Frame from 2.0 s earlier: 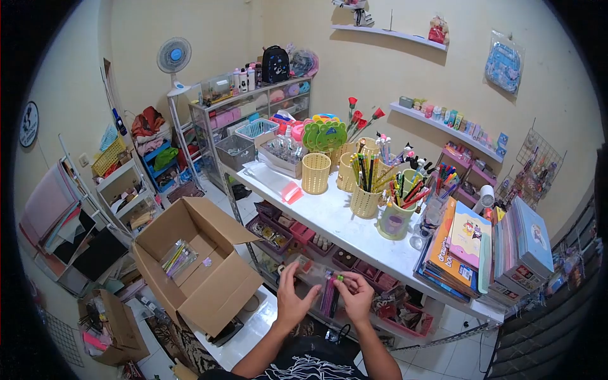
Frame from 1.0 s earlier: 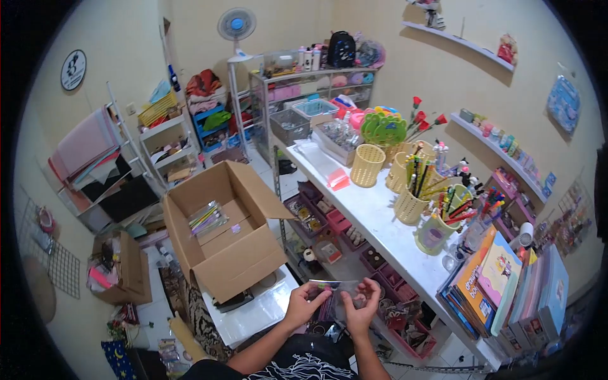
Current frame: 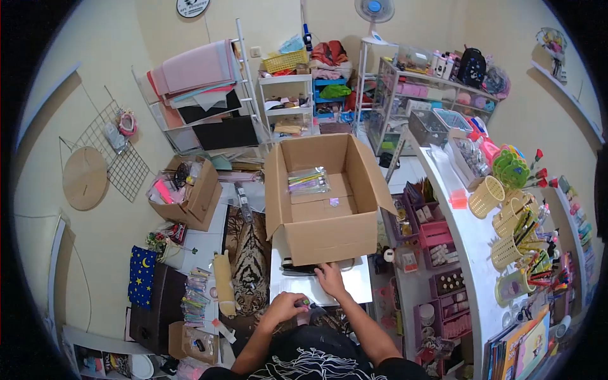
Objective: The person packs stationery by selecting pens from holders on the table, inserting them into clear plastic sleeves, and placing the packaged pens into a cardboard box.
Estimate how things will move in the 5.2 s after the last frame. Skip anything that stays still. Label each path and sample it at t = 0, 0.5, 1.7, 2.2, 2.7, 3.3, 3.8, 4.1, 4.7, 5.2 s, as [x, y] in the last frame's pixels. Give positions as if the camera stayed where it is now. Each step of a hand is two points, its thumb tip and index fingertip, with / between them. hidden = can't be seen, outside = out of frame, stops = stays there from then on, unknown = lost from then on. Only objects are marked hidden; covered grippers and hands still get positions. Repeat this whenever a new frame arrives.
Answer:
clear sleeve of pink and purple pens: [303, 312] [301, 296] [316, 286] [317, 287] [316, 286] [332, 287] [351, 295] stops
left hand: [307, 310]/[307, 302] [306, 299]/[306, 291] [315, 289]/[318, 269] [314, 291]/[318, 270] [315, 291]/[318, 269] [340, 281]/[339, 266] [358, 285]/[356, 274] stops
right hand: [317, 270]/[318, 261] [316, 263]/[317, 254] [324, 263]/[327, 251] [322, 255]/[328, 244] [325, 264]/[329, 253] [367, 289]/[368, 287] stops

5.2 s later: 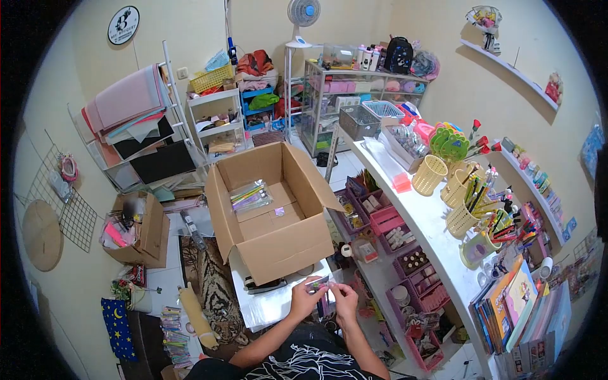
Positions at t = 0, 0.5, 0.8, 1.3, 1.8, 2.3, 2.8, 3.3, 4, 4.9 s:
clear sleeve of pink and purple pens: [323, 298] [321, 299] [321, 299] [320, 302] [325, 284] [320, 277] [329, 293] [287, 260] [251, 188] [248, 195]
left hand: [327, 288]/[323, 279] [325, 289]/[322, 278] [322, 290]/[322, 279] [320, 292]/[321, 279] [322, 287]/[306, 267] [316, 283]/[322, 275] [321, 296]/[324, 289] [269, 261]/[275, 260] [264, 237]/[260, 234] [268, 239]/[261, 233]
right hand: [331, 285]/[332, 285] [330, 286]/[330, 290] [329, 288]/[337, 292] [327, 298]/[329, 293] [334, 287]/[334, 284] [328, 295]/[327, 285] [337, 295]/[338, 288] [299, 257]/[296, 256] [260, 186]/[261, 186] [257, 169]/[253, 174]

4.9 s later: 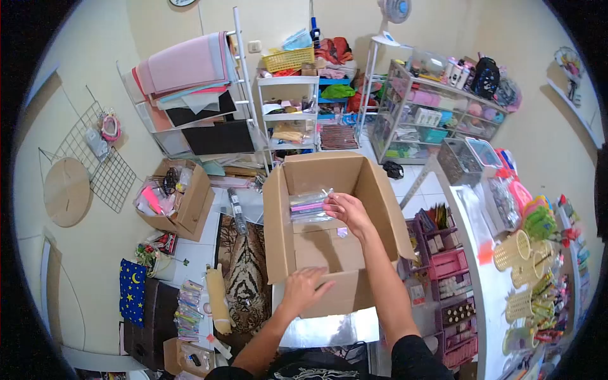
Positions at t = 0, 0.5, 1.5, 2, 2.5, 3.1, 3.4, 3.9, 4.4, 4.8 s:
clear plastic sleeve: hidden hidden hidden hidden [341, 334] [348, 337] [362, 345] [365, 354] stops
left hand: [331, 284]/[325, 272] [327, 340]/[327, 335] [328, 341]/[328, 338] [329, 339]/[327, 336] [325, 338]/[322, 336] [324, 339]/[319, 338] [342, 342]/[337, 341] [368, 353]/[369, 344] [364, 355]/[366, 353] [360, 356]/[365, 353]
right hand: [337, 195]/[330, 197] [365, 327]/[366, 327] [361, 321]/[366, 323] [362, 318]/[361, 324] [357, 326]/[363, 325] [373, 325]/[375, 320] [381, 341]/[381, 335] [377, 346]/[377, 343] [374, 344]/[371, 347] [371, 342]/[368, 345]

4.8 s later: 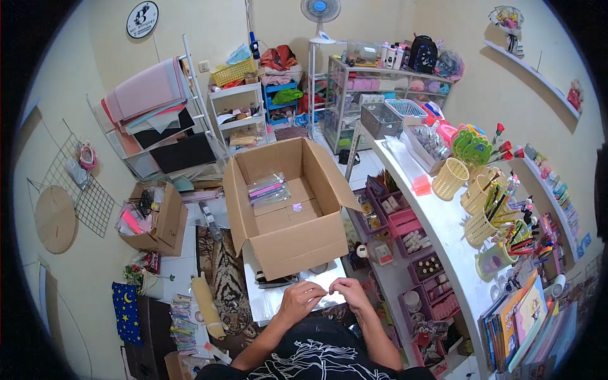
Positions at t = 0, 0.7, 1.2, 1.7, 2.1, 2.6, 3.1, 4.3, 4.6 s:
clear plastic sleeve: [326, 297] [331, 295] [334, 297] [334, 302] [365, 297] [419, 327] [425, 329] [408, 311] [402, 308]
left hand: [321, 298]/[324, 293] [323, 300]/[325, 297] [318, 297]/[318, 294] [318, 299]/[319, 297] [357, 296]/[358, 293] [420, 315]/[422, 308] [430, 318]/[433, 310] [410, 298]/[413, 294] [403, 293]/[408, 290]
right hand: [332, 288]/[330, 291] [341, 280]/[339, 282] [351, 287]/[354, 286] [349, 303]/[348, 296] [385, 289]/[383, 283] [431, 326]/[438, 321] [434, 329]/[443, 329] [424, 306]/[428, 304] [416, 307]/[422, 303]

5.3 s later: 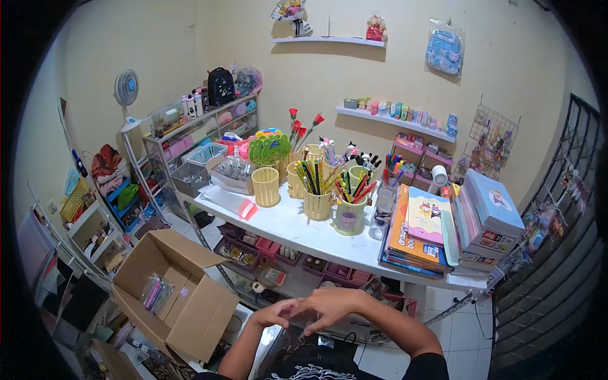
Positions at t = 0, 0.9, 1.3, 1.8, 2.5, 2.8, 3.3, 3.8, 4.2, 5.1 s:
clear plastic sleeve: [293, 332] [283, 315] [281, 316] [281, 318] [293, 320] [289, 324] [280, 327] [272, 325] [276, 324] [287, 330]
yellow pencil: hidden hidden [302, 175] [334, 224] [302, 312] [290, 327] [280, 332] hidden hidden hidden
yellow patterned pencil: hidden hidden hidden hidden hidden hidden hidden [304, 168] [311, 245] [288, 334]
left hand: [288, 327]/[308, 300] [292, 313]/[297, 288] [291, 315]/[295, 290] [293, 318]/[297, 291] [299, 312]/[307, 293] [296, 311]/[304, 292] [287, 315]/[293, 295] [280, 317]/[285, 295] [284, 318]/[290, 295] [294, 318]/[301, 302]
right hand: [309, 332]/[296, 316] [306, 181]/[310, 172] [306, 182]/[307, 178] [371, 190]/[371, 180] [320, 274]/[316, 265] [321, 256]/[317, 248] [299, 170]/[297, 164] [307, 148]/[305, 143] [338, 218]/[335, 210] [310, 284]/[305, 280]

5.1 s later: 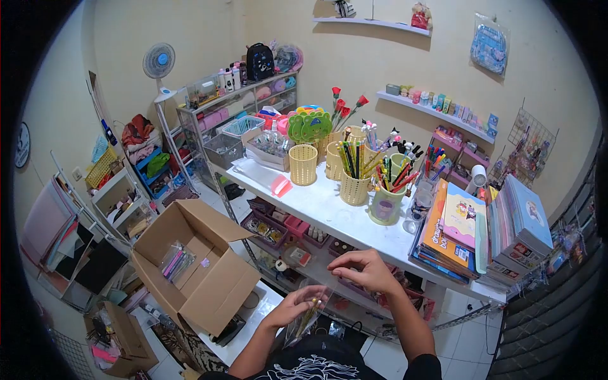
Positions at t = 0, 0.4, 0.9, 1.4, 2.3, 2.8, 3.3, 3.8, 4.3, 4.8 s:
clear plastic sleeve: [306, 315] [302, 315] [288, 315] [296, 311] [307, 309] [308, 310] [309, 310] [310, 314] [309, 317] [304, 315]
slim pale pink pen: hidden hidden hidden [429, 167] [372, 246] [358, 256] [326, 285] hidden hidden hidden
red pen: hidden hidden hidden hidden hidden hidden hidden hidden [430, 160] [448, 143]
left hand: [315, 305]/[324, 289] [311, 304]/[320, 287] [294, 302]/[301, 284] [300, 300]/[307, 282] [317, 304]/[326, 282] [319, 306]/[328, 284] [318, 306]/[328, 286] [317, 305]/[330, 287] [316, 309]/[327, 289] [310, 310]/[320, 288]
right hand: [338, 272]/[333, 267] [360, 211]/[356, 207] [405, 131]/[407, 129] [431, 166]/[431, 158] [400, 216]/[400, 207] [384, 230]/[385, 222] [350, 266]/[350, 258] [366, 252]/[364, 245] [427, 158]/[427, 154] [484, 124]/[486, 114]

